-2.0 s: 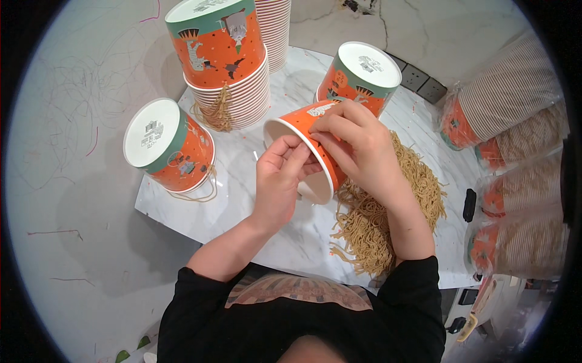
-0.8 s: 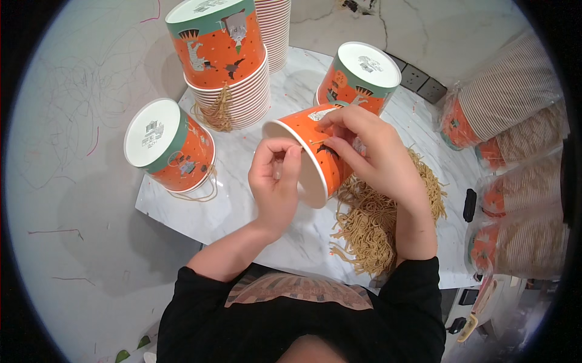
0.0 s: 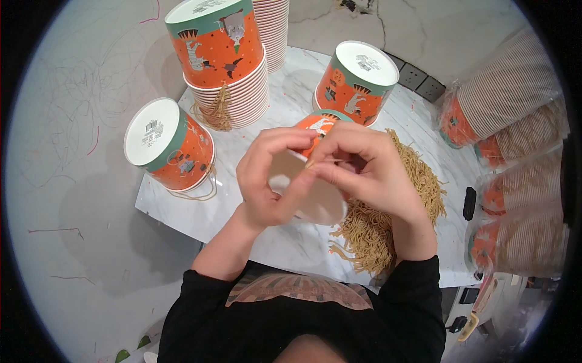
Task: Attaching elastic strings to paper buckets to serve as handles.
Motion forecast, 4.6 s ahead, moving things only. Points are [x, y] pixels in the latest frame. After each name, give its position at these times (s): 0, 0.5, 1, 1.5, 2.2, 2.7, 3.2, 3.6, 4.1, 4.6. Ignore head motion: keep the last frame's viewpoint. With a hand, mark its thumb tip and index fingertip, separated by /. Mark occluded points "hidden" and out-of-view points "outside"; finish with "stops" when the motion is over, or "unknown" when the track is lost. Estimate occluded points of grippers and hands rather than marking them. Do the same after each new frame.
orange and green paper bucket: [314, 170] [322, 172] [321, 168] [313, 155] [302, 148] [305, 144] [310, 141] [311, 140] [318, 163] [320, 164]
tan elastic string: [322, 162] [315, 170] [314, 188] [327, 143] [323, 133] [312, 148] [338, 155] [337, 162] [314, 131] [313, 137]
left hand: [315, 164]/[308, 145] [314, 176]/[303, 160] [310, 172]/[320, 161] [319, 162]/[321, 141] [314, 155]/[315, 134] [315, 159]/[311, 148] [320, 162]/[321, 150] [319, 159]/[320, 145] [295, 144]/[294, 129] [298, 147]/[297, 134]
right hand: [317, 173]/[322, 164] [322, 171]/[320, 164] [324, 190]/[329, 177] [336, 148]/[335, 140] [327, 132]/[329, 128] [320, 159]/[318, 142] [352, 149]/[349, 141] [357, 159]/[350, 151] [331, 148]/[322, 140] [330, 152]/[325, 149]

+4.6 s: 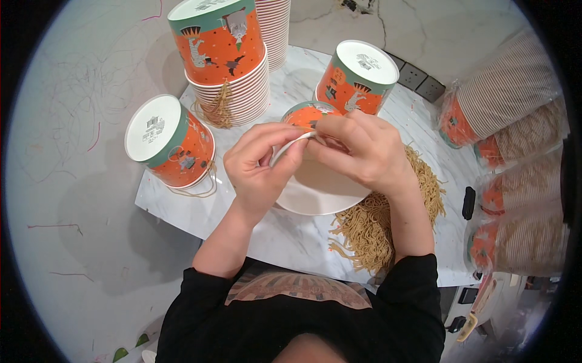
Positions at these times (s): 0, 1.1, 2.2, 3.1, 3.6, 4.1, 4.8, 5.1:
orange and green paper bucket: [320, 161] [324, 144] [325, 153] [328, 154] [331, 154] [328, 154] stops
tan elastic string: [314, 133] hidden [323, 143] [328, 145] [318, 135] [318, 154] [321, 161] [315, 158]
left hand: [299, 144]/[297, 131] [312, 162]/[323, 145] [309, 155]/[312, 157] [311, 158]/[311, 161] [315, 161]/[318, 159] [322, 156]/[302, 109] [321, 162]/[319, 140] [313, 161]/[316, 146]
right hand: [330, 149]/[325, 145] [334, 170]/[316, 161] [347, 156]/[340, 146] [351, 147]/[339, 127] [335, 150]/[333, 143] [330, 166]/[333, 153] [344, 169]/[335, 156] [341, 162]/[337, 150]

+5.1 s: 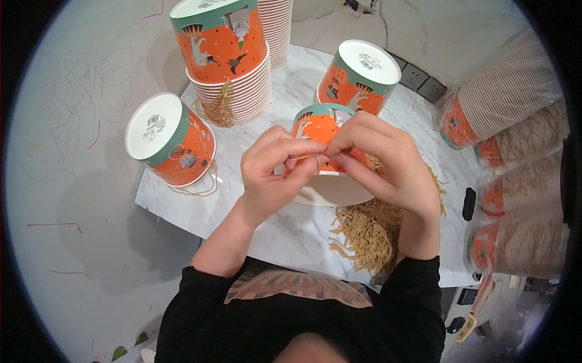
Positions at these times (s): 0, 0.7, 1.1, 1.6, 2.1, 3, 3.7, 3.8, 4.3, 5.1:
orange and green paper bucket: [328, 156] [327, 158] [326, 159] [333, 153] [328, 146] [324, 146] [321, 148] [321, 147] [322, 148] [320, 154]
tan elastic string: [317, 157] [316, 156] [321, 155] [336, 133] [322, 141] [321, 142] [316, 139] [315, 139] [318, 141] [318, 145]
left hand: [315, 160]/[318, 145] [306, 161]/[306, 159] [314, 148]/[314, 155] [316, 136]/[320, 148] [315, 143]/[321, 141] [312, 131]/[324, 140] [306, 125]/[316, 133] [305, 124]/[312, 130] [304, 132]/[304, 135] [305, 139]/[301, 134]
right hand: [344, 161]/[339, 150] [334, 149]/[338, 134] [332, 152]/[338, 133] [336, 156]/[342, 149] [334, 140]/[335, 127] [331, 146]/[336, 139] [325, 150]/[332, 144] [328, 151]/[335, 145] [342, 152]/[344, 146] [340, 170]/[343, 162]

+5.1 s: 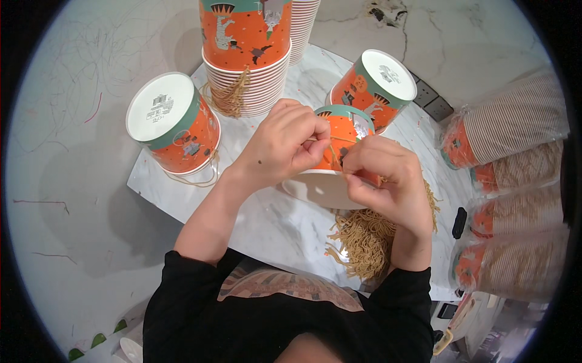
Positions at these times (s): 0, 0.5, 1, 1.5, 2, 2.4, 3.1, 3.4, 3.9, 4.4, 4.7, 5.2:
orange and green paper bucket: [335, 160] [330, 165] [333, 166] [337, 161] [342, 162] [347, 162] [352, 156] [355, 158] stops
tan elastic string: [334, 151] [329, 144] [330, 162] [337, 155] [347, 155] [352, 157] [352, 144] [353, 145] [350, 149] [351, 147] [352, 147] [374, 126]
left hand: [320, 142]/[318, 137] [315, 123]/[323, 112] [310, 133]/[328, 104] [337, 147]/[332, 143] [345, 155]/[343, 152] [346, 160]/[336, 158] [331, 163]/[328, 156] [332, 162]/[331, 158] [329, 168]/[328, 165] [334, 169]/[333, 163] [334, 169]/[334, 162] [334, 134]/[340, 126]
right hand: [353, 179]/[357, 172] [347, 183]/[355, 177] [345, 163]/[332, 148] [355, 145]/[357, 134] [368, 160]/[367, 146] [371, 158]/[369, 148] [382, 141]/[383, 137] [383, 140]/[384, 137] [379, 137]/[383, 134] [377, 140]/[381, 137] [375, 144]/[381, 140] [410, 133]/[411, 125]

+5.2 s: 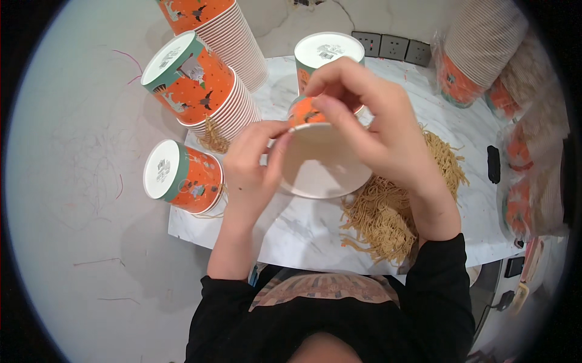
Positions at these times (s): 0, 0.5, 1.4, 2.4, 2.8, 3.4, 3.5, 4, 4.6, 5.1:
orange and green paper bucket: [322, 150] [279, 156] [281, 156] [278, 160] [288, 174] [283, 169] [283, 165] [272, 162] [274, 161] [271, 166]
tan elastic string: [303, 114] [312, 81] [302, 153] [308, 152] [283, 176] [277, 174] [276, 174] [272, 172] [271, 165] [273, 169]
left hand: [287, 136]/[286, 128] [241, 122]/[242, 121] [281, 186]/[281, 185] [291, 214]/[302, 196] [263, 196]/[259, 159] [256, 196]/[248, 161] [261, 194]/[252, 160] [255, 189]/[252, 180] [248, 170]/[258, 155] [263, 178]/[263, 150]
right hand: [321, 105]/[320, 96] [403, 51]/[380, 44] [310, 98]/[305, 90] [316, 156]/[311, 152] [306, 179]/[298, 171] [285, 188]/[280, 182] [287, 185]/[285, 176] [290, 172]/[281, 165] stops

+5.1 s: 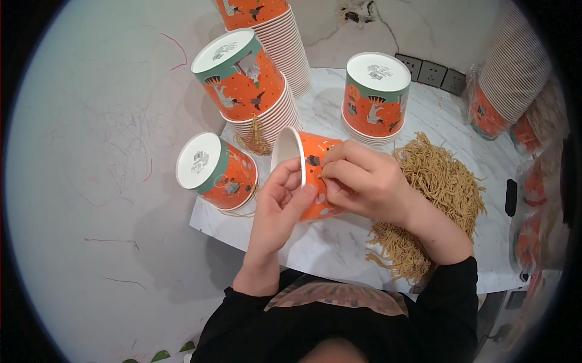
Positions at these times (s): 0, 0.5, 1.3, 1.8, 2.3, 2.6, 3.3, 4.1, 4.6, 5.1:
orange and green paper bucket: [318, 174] [317, 176] [318, 177] [318, 176] [317, 184] [320, 192] [354, 226] [369, 218] [353, 215] [350, 211]
tan elastic string: [321, 177] [320, 177] [321, 179] [321, 179] [328, 173] [332, 169] [335, 173] [327, 166] [311, 199] [316, 192]
left hand: [309, 185]/[310, 157] [304, 183]/[313, 162] [306, 185]/[316, 165] [304, 182]/[318, 166] [309, 183]/[315, 176] [305, 183]/[306, 179] [324, 163]/[325, 156] [315, 181]/[312, 181] [320, 152]/[317, 154] [327, 153]/[323, 144]
right hand: [331, 183]/[333, 177] [331, 183]/[334, 175] [333, 185]/[337, 177] [335, 184]/[332, 175] [339, 193]/[337, 184] [356, 173]/[359, 163] [353, 186]/[352, 178] [355, 169]/[353, 164] [351, 166]/[351, 161] [354, 141]/[352, 137]

